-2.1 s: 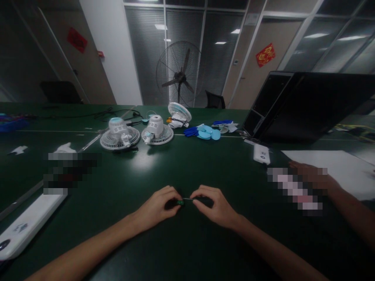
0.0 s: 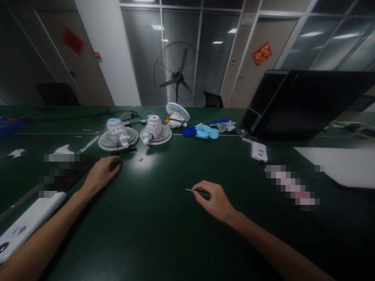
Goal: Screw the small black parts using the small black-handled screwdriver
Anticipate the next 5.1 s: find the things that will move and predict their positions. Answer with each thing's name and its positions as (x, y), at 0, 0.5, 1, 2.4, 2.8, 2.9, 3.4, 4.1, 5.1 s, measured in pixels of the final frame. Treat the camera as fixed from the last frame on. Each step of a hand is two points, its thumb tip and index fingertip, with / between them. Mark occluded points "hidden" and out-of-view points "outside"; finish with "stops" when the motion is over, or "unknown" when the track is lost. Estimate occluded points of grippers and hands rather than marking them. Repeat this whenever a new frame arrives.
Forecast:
small black-handled screwdriver: (201, 193) (201, 193) (201, 193) (201, 192) (201, 192) (201, 193) (201, 193) (200, 200) (196, 201)
small black plastic part: (116, 164) hidden hidden (118, 161) (117, 162) (117, 161) (121, 161) (174, 198) (174, 199)
left hand: (123, 166)/(123, 159) (141, 160)/(141, 159) (140, 158)/(139, 157) (119, 162)/(118, 160) (117, 161)/(116, 160) (118, 162)/(117, 160) (123, 164)/(125, 161) (176, 203)/(183, 196) (178, 204)/(186, 192)
right hand: (195, 193)/(192, 192) (195, 193)/(193, 193) (195, 193)/(193, 192) (195, 193)/(192, 192) (195, 194)/(193, 193) (195, 194)/(192, 192) (195, 194)/(192, 194) (194, 202)/(190, 200) (190, 204)/(186, 199)

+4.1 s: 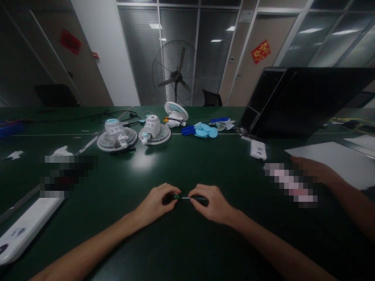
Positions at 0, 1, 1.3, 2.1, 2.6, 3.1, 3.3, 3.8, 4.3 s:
small black plastic part: (172, 197) (173, 199) (174, 200) (125, 165) (126, 166) (127, 165) (127, 166) (127, 165) (130, 165)
left hand: (175, 203)/(181, 195) (177, 204)/(184, 191) (175, 207)/(183, 193) (125, 169)/(124, 158) (121, 171)/(119, 168) (127, 167)/(126, 163) (128, 166)/(127, 163) (128, 163)/(127, 164) (133, 166)/(132, 165)

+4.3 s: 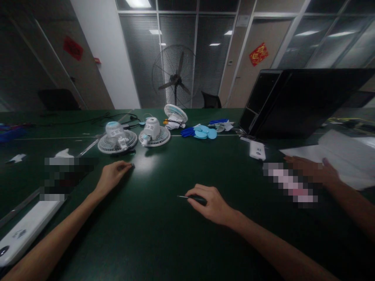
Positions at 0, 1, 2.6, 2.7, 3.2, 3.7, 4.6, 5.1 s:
small black plastic part: (130, 167) (171, 203) (113, 166) stops
left hand: (133, 168)/(132, 167) (178, 207)/(181, 205) (109, 170)/(107, 169) (105, 171)/(105, 170) unknown

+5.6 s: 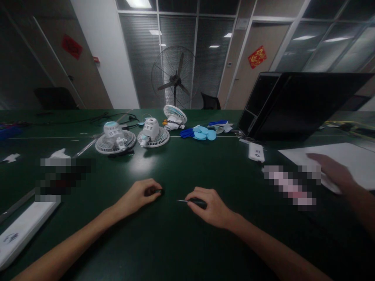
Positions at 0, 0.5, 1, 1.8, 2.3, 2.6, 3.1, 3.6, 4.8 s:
small black plastic part: (157, 191) (170, 205) (170, 206) (154, 195) (118, 166) (117, 167) (117, 167) (119, 167) (127, 170)
left hand: (159, 194)/(162, 190) (175, 209)/(179, 206) (177, 210)/(179, 207) (149, 197)/(157, 194) (118, 171)/(117, 163) (112, 171)/(111, 171) (116, 167)/(117, 162) (121, 168)/(121, 165) (130, 175)/(131, 172)

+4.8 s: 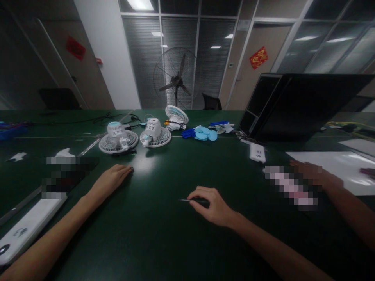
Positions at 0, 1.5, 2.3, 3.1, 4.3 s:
small black plastic part: (130, 169) (171, 204) (164, 201) (124, 168) (123, 169)
left hand: (132, 174)/(134, 171) (177, 208)/(181, 206) (158, 200)/(168, 198) (117, 172)/(119, 166) (120, 168)/(119, 163)

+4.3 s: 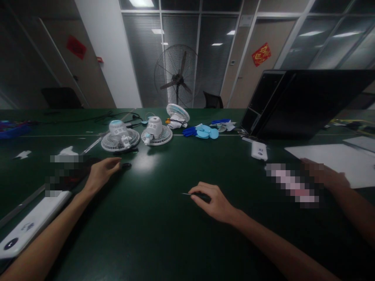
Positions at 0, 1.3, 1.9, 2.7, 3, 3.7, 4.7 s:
small black plastic part: (126, 166) (127, 165) (130, 166) (172, 200) (173, 200) (171, 203) (141, 170)
left hand: (122, 165)/(121, 161) (126, 168)/(128, 163) (130, 170)/(133, 166) (175, 205)/(180, 194) (177, 207)/(181, 195) (171, 208)/(175, 207) (143, 173)/(144, 171)
right hand: (194, 197)/(190, 195) (194, 198)/(190, 195) (194, 198)/(189, 195) (192, 203)/(188, 201) (190, 205)/(186, 202) (193, 199)/(188, 196) (193, 200)/(189, 196)

